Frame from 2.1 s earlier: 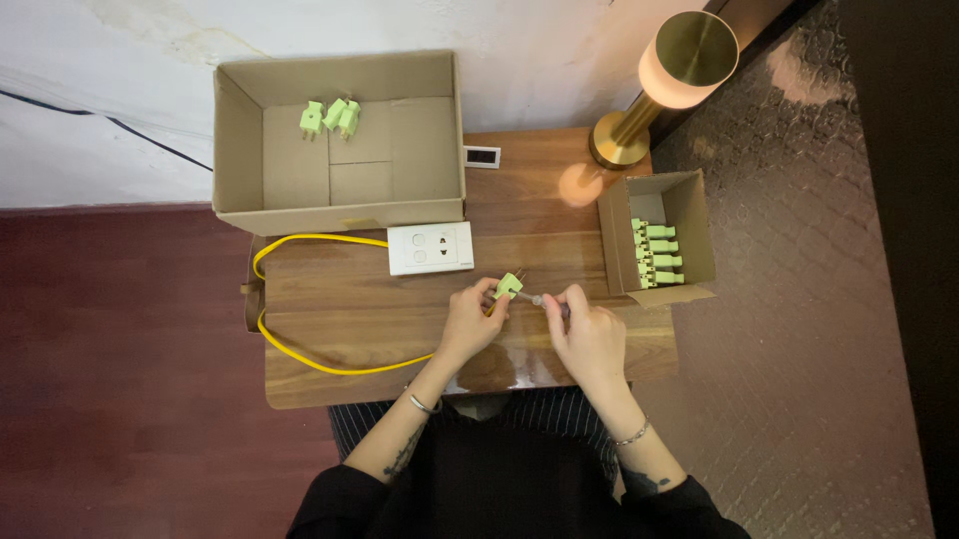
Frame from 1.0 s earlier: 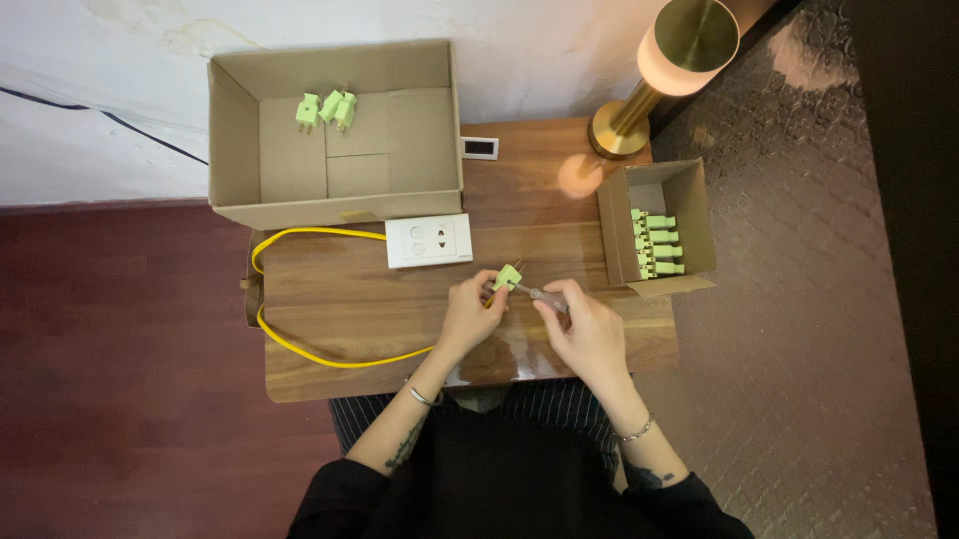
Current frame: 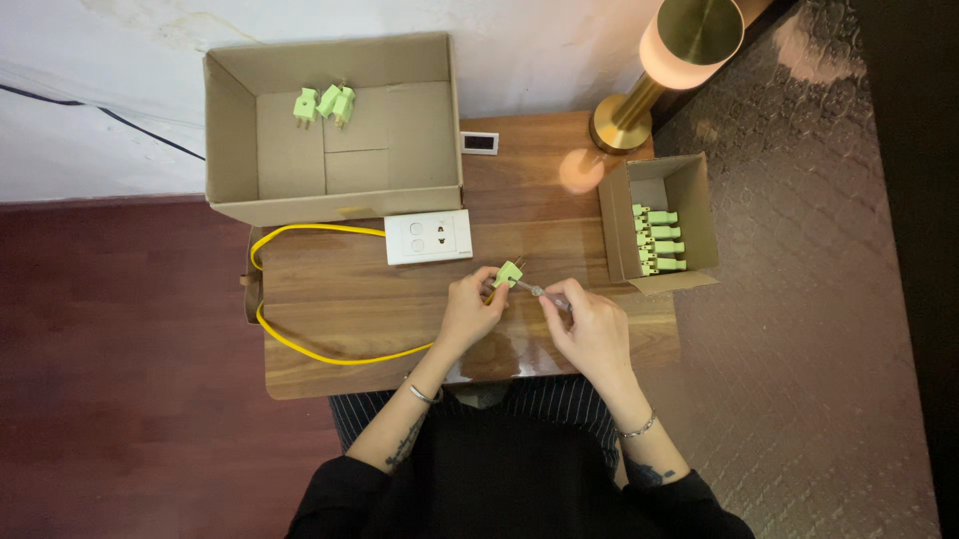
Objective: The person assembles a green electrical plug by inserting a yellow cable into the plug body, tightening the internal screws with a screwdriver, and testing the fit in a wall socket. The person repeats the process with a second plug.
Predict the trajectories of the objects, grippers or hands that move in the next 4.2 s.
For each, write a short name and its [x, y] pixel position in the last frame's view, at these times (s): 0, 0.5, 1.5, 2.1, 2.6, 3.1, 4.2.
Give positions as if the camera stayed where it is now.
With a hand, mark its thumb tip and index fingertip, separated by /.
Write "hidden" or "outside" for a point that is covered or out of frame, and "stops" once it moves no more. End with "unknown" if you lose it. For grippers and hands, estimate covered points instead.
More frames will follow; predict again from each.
green electrical plug: [509, 274] [509, 275] [509, 276] [508, 273] [512, 275] [469, 244] [438, 229]
clear-handled screwdriver: [544, 293] [546, 292] [548, 293] [583, 277] stops
yellow cable: [277, 335] [276, 334] [278, 336] [276, 335] [275, 336] [272, 328] [270, 252]
left hand: [505, 286]/[506, 276] [504, 287]/[505, 276] [505, 288]/[506, 276] [507, 286]/[500, 277] [512, 288]/[508, 274] [457, 288]/[456, 278] [441, 254]/[413, 226]
right hand: [546, 305]/[551, 298] [538, 295]/[554, 295] [548, 296]/[560, 296] [582, 296]/[595, 300] [538, 297]/[538, 278] [465, 258]/[462, 247] [430, 239]/[441, 223]

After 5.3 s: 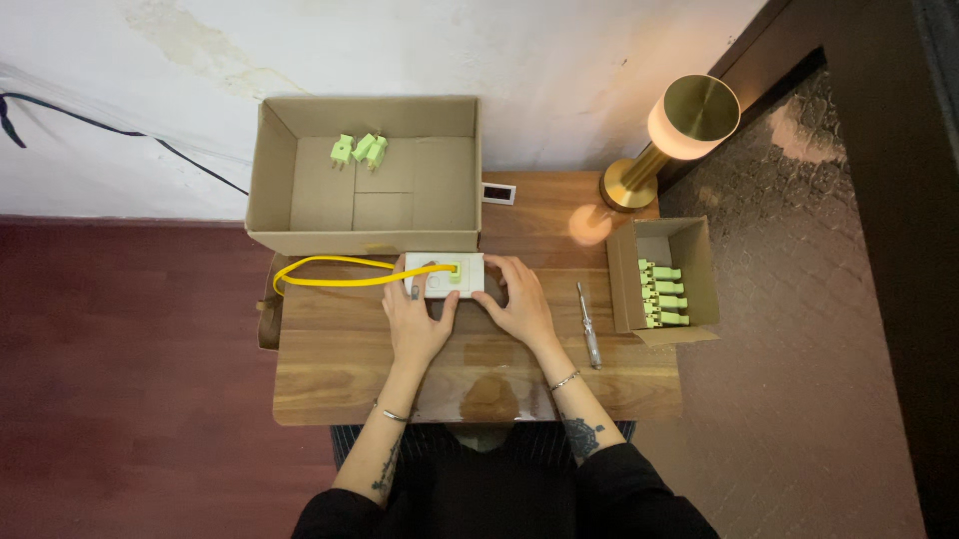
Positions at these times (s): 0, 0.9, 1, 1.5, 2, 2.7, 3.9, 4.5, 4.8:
left hand: [458, 292]/[432, 267] [456, 291]/[432, 273] [457, 290]/[432, 272] [456, 290]/[431, 272] [453, 290]/[430, 274] [425, 274]/[411, 255] stops

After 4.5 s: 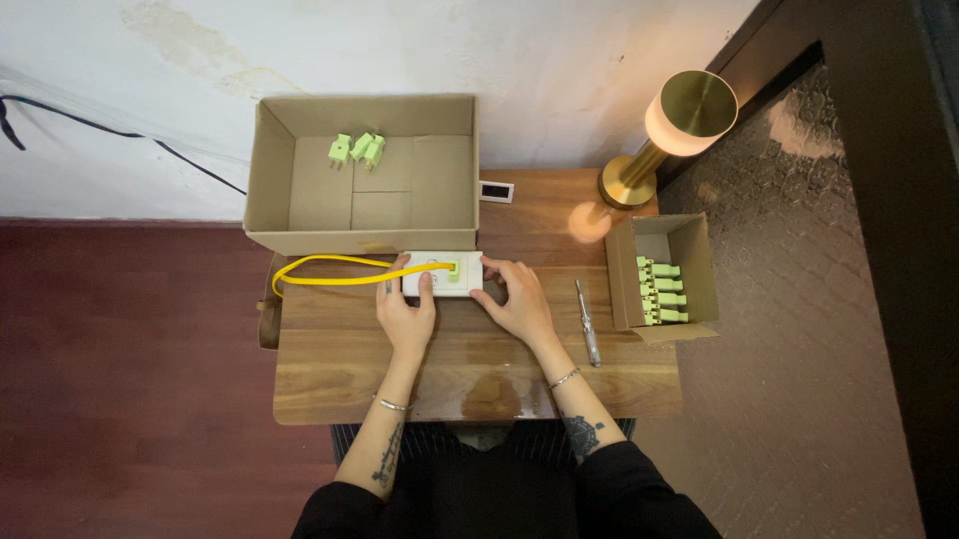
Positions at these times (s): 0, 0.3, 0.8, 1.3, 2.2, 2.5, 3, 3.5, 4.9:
left hand: [426, 274]/[409, 258] [425, 274]/[409, 258] [425, 275]/[409, 258] [453, 285]/[425, 259] [453, 285]/[428, 259] [453, 286]/[428, 262] [453, 289]/[427, 265] stops

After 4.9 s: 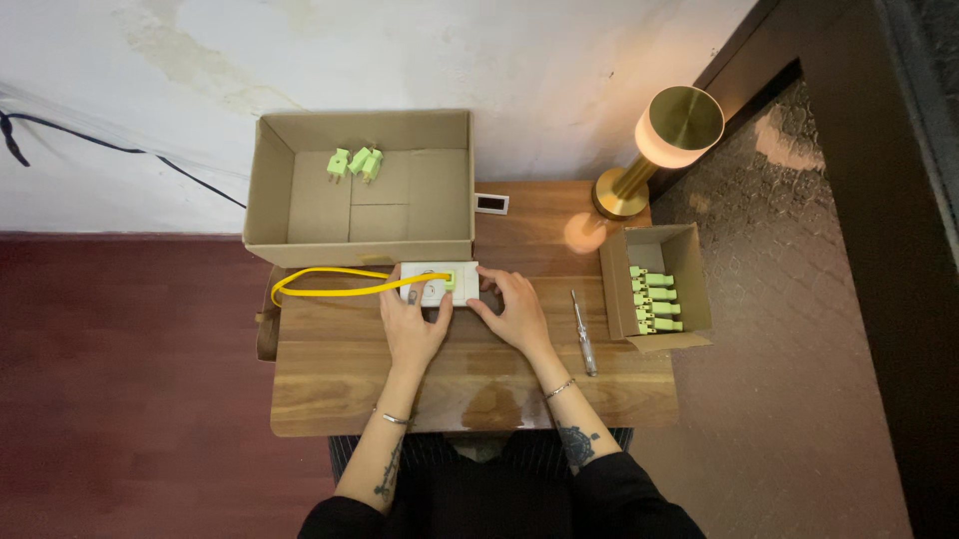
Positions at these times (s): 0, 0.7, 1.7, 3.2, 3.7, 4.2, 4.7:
left hand: [449, 295]/[429, 279] [434, 292]/[416, 266] [428, 289]/[413, 262] [433, 291]/[415, 265] [449, 299]/[415, 265] [456, 300]/[418, 268] [462, 301]/[420, 267]

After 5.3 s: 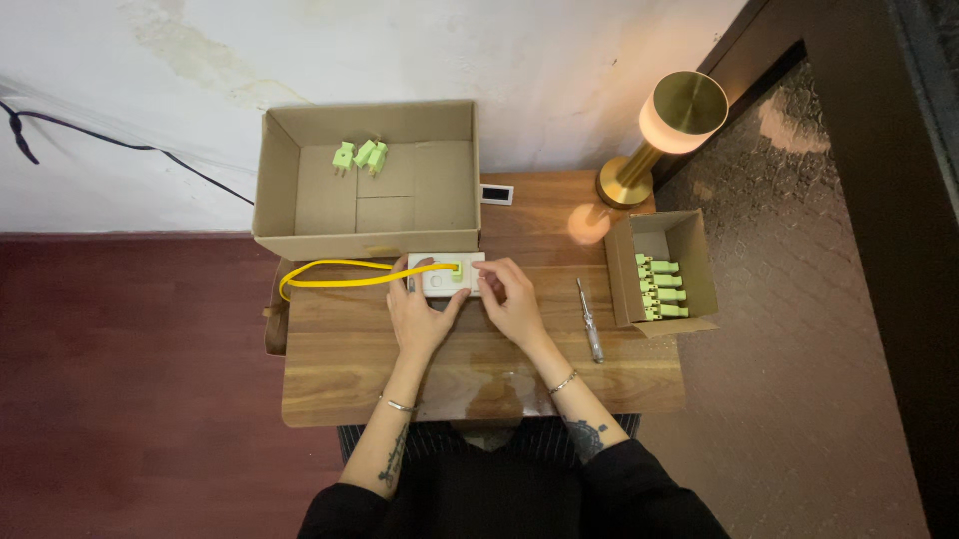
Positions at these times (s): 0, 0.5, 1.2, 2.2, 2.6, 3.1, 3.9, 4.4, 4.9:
green electrical plug: [457, 273] [455, 270] [456, 269] [459, 273] [459, 274] [460, 274] [487, 332] [523, 330] [530, 327]
yellow cable: [303, 284] [303, 284] [303, 284] [301, 285] [301, 286] [303, 285] [309, 332] [304, 319] [305, 321]
left hand: [469, 293]/[430, 261] [459, 296]/[430, 261] [460, 297]/[431, 261] [460, 297]/[433, 261] [462, 298]/[433, 262] [462, 297]/[434, 263] [483, 311]/[446, 275] [499, 361]/[503, 349] [530, 337]/[532, 314]
right hand: [481, 282]/[473, 267] [450, 280]/[454, 258] [448, 279]/[452, 261] [448, 283]/[452, 264] [449, 282]/[453, 263] [451, 281]/[454, 265] [472, 342]/[472, 324] [511, 342]/[513, 325] [538, 343]/[532, 322]

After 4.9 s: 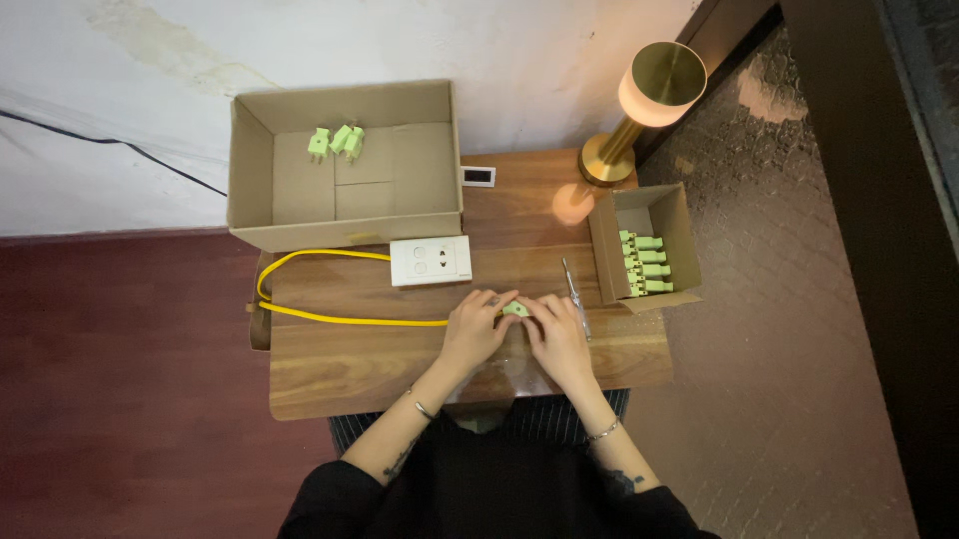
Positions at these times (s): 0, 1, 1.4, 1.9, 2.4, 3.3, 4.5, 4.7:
clear-handled screwdriver: [575, 298] [575, 306] [572, 304] [551, 297] [548, 297] [538, 295] [525, 287] [525, 292]
right hand: [525, 324]/[517, 302] [570, 323]/[584, 320] [574, 310]/[580, 305] [552, 293]/[554, 291] [543, 297]/[549, 292] [529, 295]/[533, 288] [518, 291]/[513, 275] [520, 294]/[509, 278]

